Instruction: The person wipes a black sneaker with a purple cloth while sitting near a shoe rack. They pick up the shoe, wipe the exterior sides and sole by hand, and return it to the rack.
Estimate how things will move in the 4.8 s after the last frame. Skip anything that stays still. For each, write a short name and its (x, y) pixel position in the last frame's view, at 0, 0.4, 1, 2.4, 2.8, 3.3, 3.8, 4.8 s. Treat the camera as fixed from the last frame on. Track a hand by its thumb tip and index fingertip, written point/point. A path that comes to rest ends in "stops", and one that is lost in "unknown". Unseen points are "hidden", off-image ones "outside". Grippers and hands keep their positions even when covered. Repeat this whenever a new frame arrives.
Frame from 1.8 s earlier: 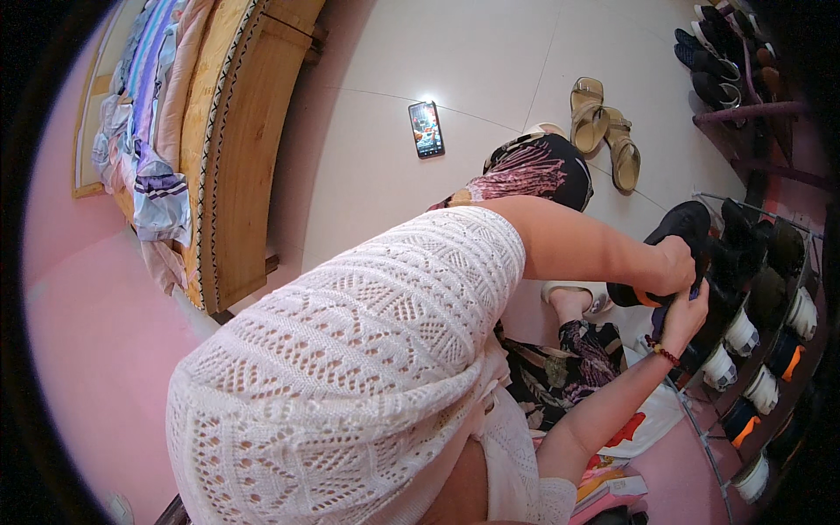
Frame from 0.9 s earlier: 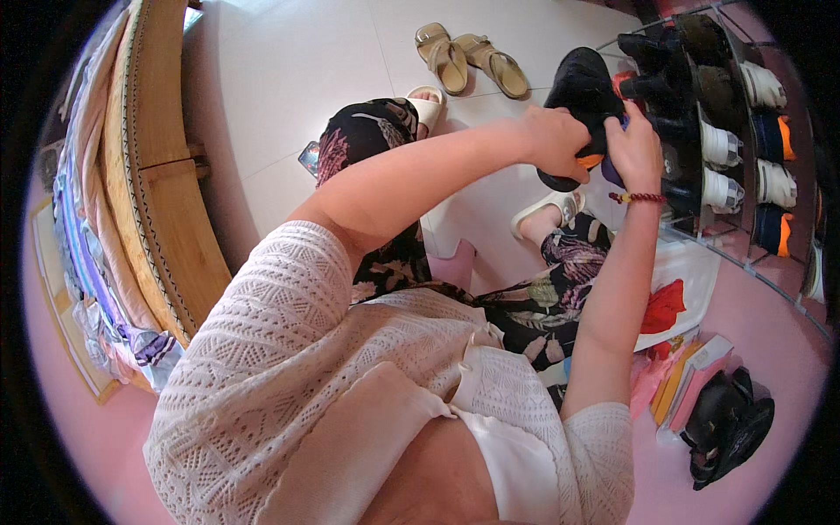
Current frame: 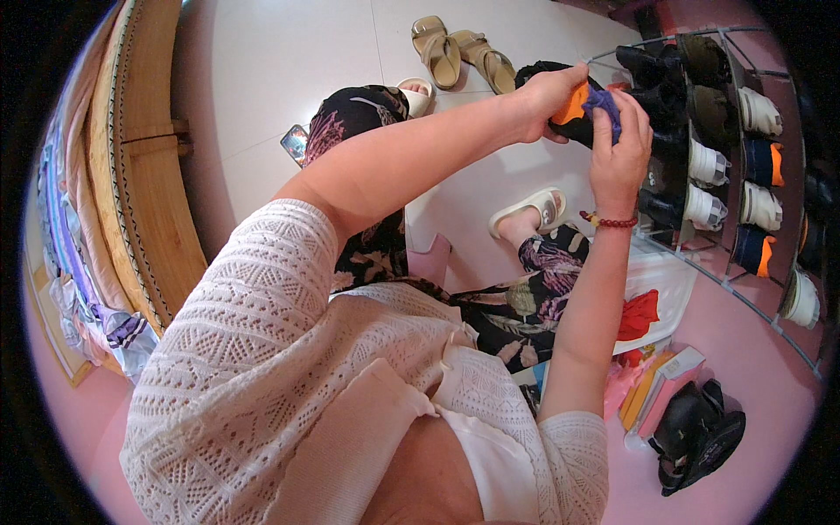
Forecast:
black sneaker with orange accents: (562, 102) (561, 101) (567, 105) (547, 119) (554, 121) (551, 105) (549, 112) (537, 101)
purple cloth: (602, 108) (609, 99) (617, 106) (607, 117) (671, 104) (605, 135) (592, 143) (600, 107)
left hand: (583, 69)/(588, 94) (581, 69)/(590, 94) (584, 69)/(592, 94) (588, 97)/(610, 118) (590, 94)/(602, 123) (596, 76)/(619, 112) (603, 80)/(631, 116) (600, 77)/(617, 96)
right hand: (599, 110)/(609, 95) (604, 97)/(613, 86) (613, 98)/(624, 91) (608, 119)/(611, 101) (688, 139)/(696, 128) (616, 133)/(621, 110) (599, 116)/(602, 96) (602, 114)/(601, 88)

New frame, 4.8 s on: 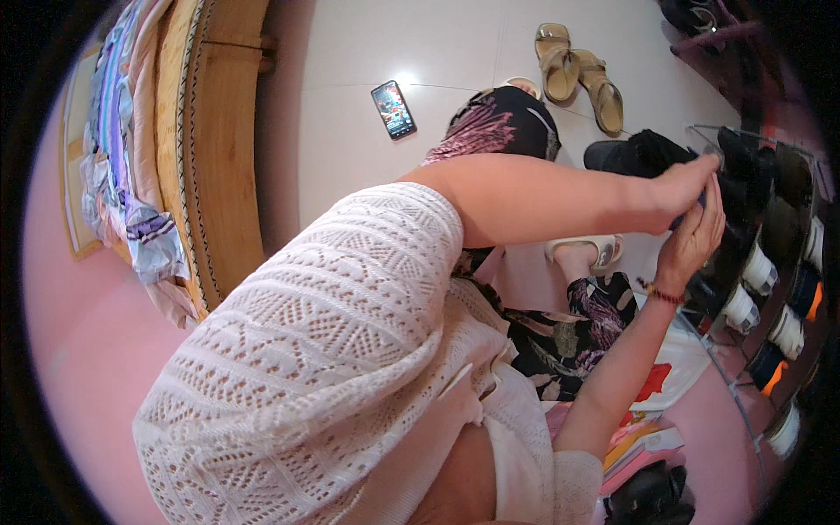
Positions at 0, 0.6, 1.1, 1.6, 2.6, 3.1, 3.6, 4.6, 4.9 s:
black sneaker with orange accents: (648, 160) (677, 187) (682, 167) (677, 178) (703, 181) (705, 191) (696, 187) (663, 216) (658, 231)
purple cloth: (703, 194) (735, 222) (660, 197) (699, 210) (707, 226) (721, 239) (714, 238) (720, 219) (742, 217)
left hand: (712, 166)/(718, 187) (702, 178)/(696, 182) (692, 144)/(694, 158) (708, 207)/(690, 210) (646, 258)/(659, 226) (679, 264)/(675, 243) (696, 220)/(697, 225) (689, 193)/(695, 219) (679, 200)/(685, 230)
right hand: (703, 202)/(710, 177) (751, 226)/(749, 222) (660, 193)/(669, 188) (713, 203)/(716, 197) (702, 219)/(724, 206) (713, 230)/(731, 217) (707, 225)/(728, 207) (714, 215)/(729, 197) (744, 219)/(748, 203)

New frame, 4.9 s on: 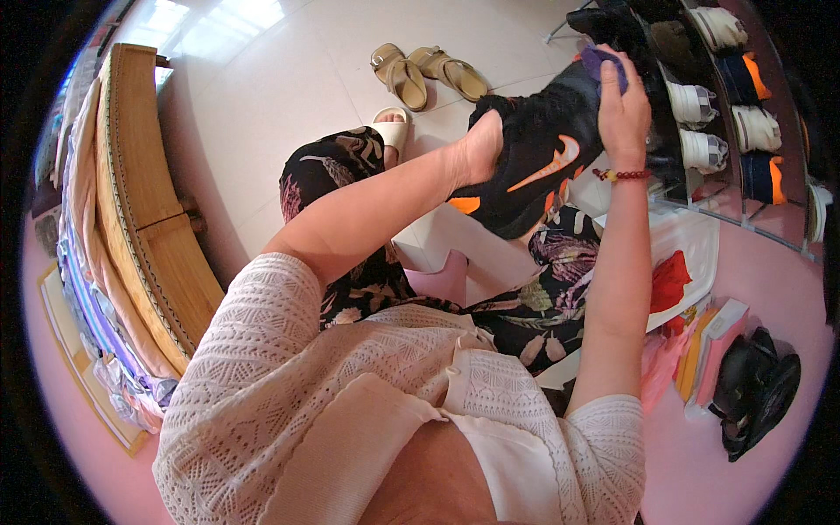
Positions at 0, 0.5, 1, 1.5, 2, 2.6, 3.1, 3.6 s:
black sneaker with orange accents: (538, 147) (515, 119) (541, 117) (524, 116) (524, 122) (520, 121) (516, 120) (519, 110)
purple cloth: (604, 67) (531, 77) (602, 57) (535, 92) (614, 87) (597, 100) (530, 117) (527, 119)
left hand: (533, 106)/(564, 125) (512, 79)/(545, 89) (551, 147)/(561, 142) (527, 162)/(530, 156) (515, 182)/(512, 176) (516, 178)/(507, 174) (519, 177)/(519, 172) (515, 177)/(519, 163)
right hand: (605, 65)/(601, 49) (535, 90)/(528, 66) (598, 64)/(599, 48) (539, 103)/(533, 87) (606, 87)/(604, 76) (605, 89)/(610, 77) (471, 133)/(468, 122) (486, 137)/(476, 122)

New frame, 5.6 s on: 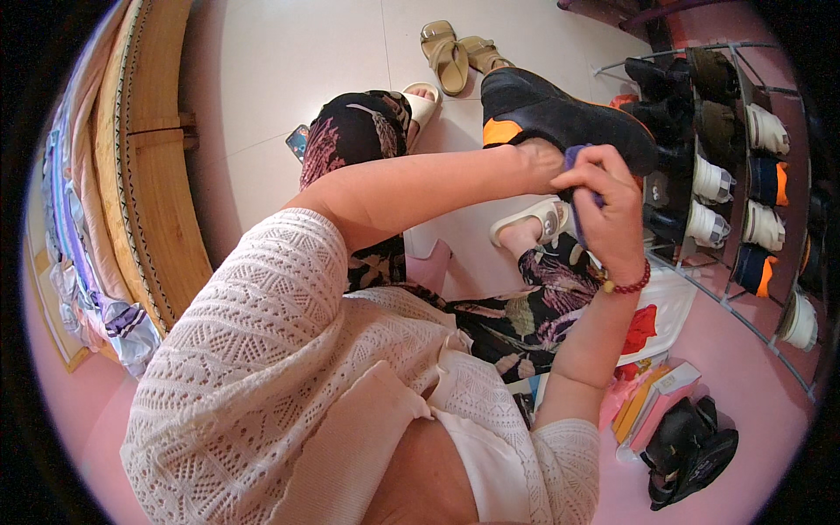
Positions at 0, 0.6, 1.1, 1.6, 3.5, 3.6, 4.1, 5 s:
black sneaker with orange accents: (564, 123) (568, 133) (560, 127) (553, 134) (593, 92) (598, 97) (575, 80) (606, 119)
purple cloth: (580, 181) (648, 135) (651, 135) (631, 125) (596, 133) (599, 127) (601, 124) (627, 176)
left hand: (556, 189)/(560, 181) (561, 185)/(548, 180) (549, 177)/(551, 173) (545, 183)/(552, 174) (576, 63)/(607, 70) (576, 67)/(607, 79) (571, 58)/(604, 68) (595, 79)/(594, 55)
right hand: (585, 186)/(570, 175) (655, 137)/(656, 123) (655, 135)/(657, 123) (640, 136)/(637, 123) (589, 147)/(601, 137) (603, 140)/(615, 132) (581, 126)/(612, 108) (643, 141)/(647, 126)

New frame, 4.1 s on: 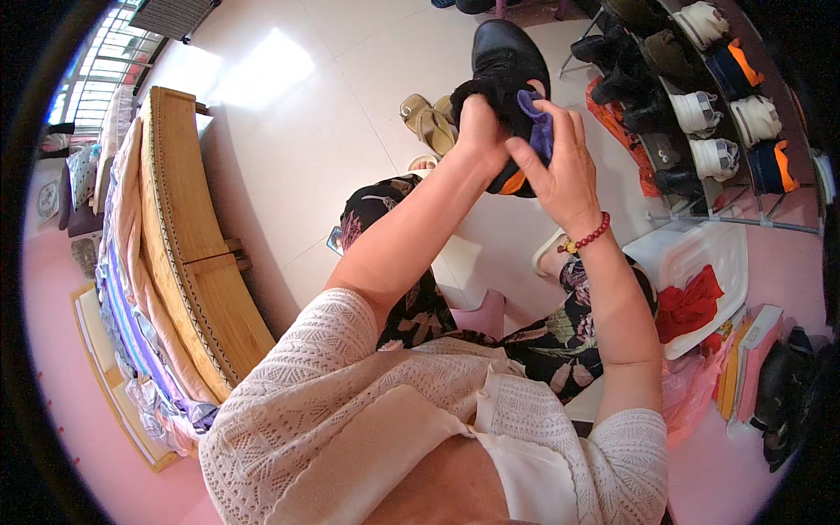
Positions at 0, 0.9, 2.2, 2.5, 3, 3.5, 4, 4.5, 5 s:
black sneaker with orange accents: (508, 98) (557, 115) (547, 66) (576, 92) (565, 90) (571, 177) (563, 164) (559, 185) (568, 185)
purple cloth: (537, 125) (602, 154) (557, 85) (632, 93) (541, 134) (607, 98) (560, 199) (577, 148) (620, 112)
left hand: (494, 82)/(524, 73) (512, 90)/(506, 69) (527, 54)/(557, 76) (540, 71)/(553, 99) (539, 85)/(554, 104) (557, 135)/(562, 152) (543, 127)/(551, 140) (566, 151)/(554, 149) (566, 170)/(556, 156)
right hand: (520, 137)/(540, 105) (596, 114)/(595, 98) (573, 91)/(561, 70) (651, 71)/(645, 55) (551, 153)/(538, 110) (604, 92)/(605, 70) (550, 174)/(554, 162) (577, 134)/(579, 121) (623, 101)/(625, 89)

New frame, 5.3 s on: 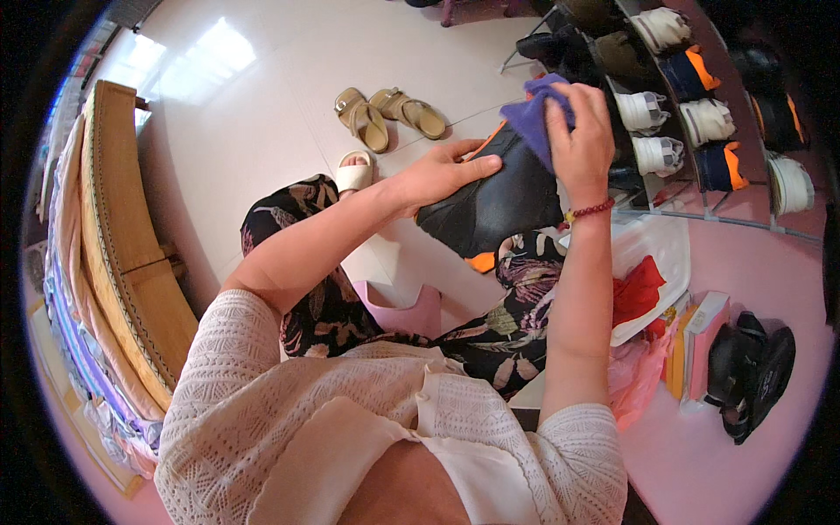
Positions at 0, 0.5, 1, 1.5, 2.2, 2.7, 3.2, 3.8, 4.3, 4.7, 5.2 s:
black sneaker with orange accents: (505, 190) (526, 127) (522, 81) (517, 78) (468, 65) (465, 26) (482, 54) (497, 115) (488, 138) (499, 134) (506, 150)
purple cloth: (538, 115) (584, 73) (593, 89) hidden hidden (522, 33) (538, 87) (563, 86) (596, 105) (553, 88) (560, 95)
pink plastic stool: (403, 311) (403, 311) (403, 311) (403, 311) (402, 313) (407, 268) stops
left hand: (499, 160)/(495, 156) (474, 100)/(511, 133) (497, 71)/(542, 84) (465, 27)/(531, 45) (388, 44)/(441, 49) (437, 2)/(487, 7) (452, 38)/(509, 51) (463, 85)/(500, 114) (465, 109)/(483, 143) (475, 104)/(488, 132) (494, 125)/(495, 137)
right hand: (552, 105)/(557, 92) (597, 91)/(589, 78) (605, 84)/(597, 61) (579, 96)/(570, 83) (376, 318)/(389, 327) (410, 258)/(416, 259) (526, 102)/(547, 68) (556, 88)/(558, 88) (634, 78)/(626, 68) (550, 97)/(552, 83) (558, 93)/(566, 78)

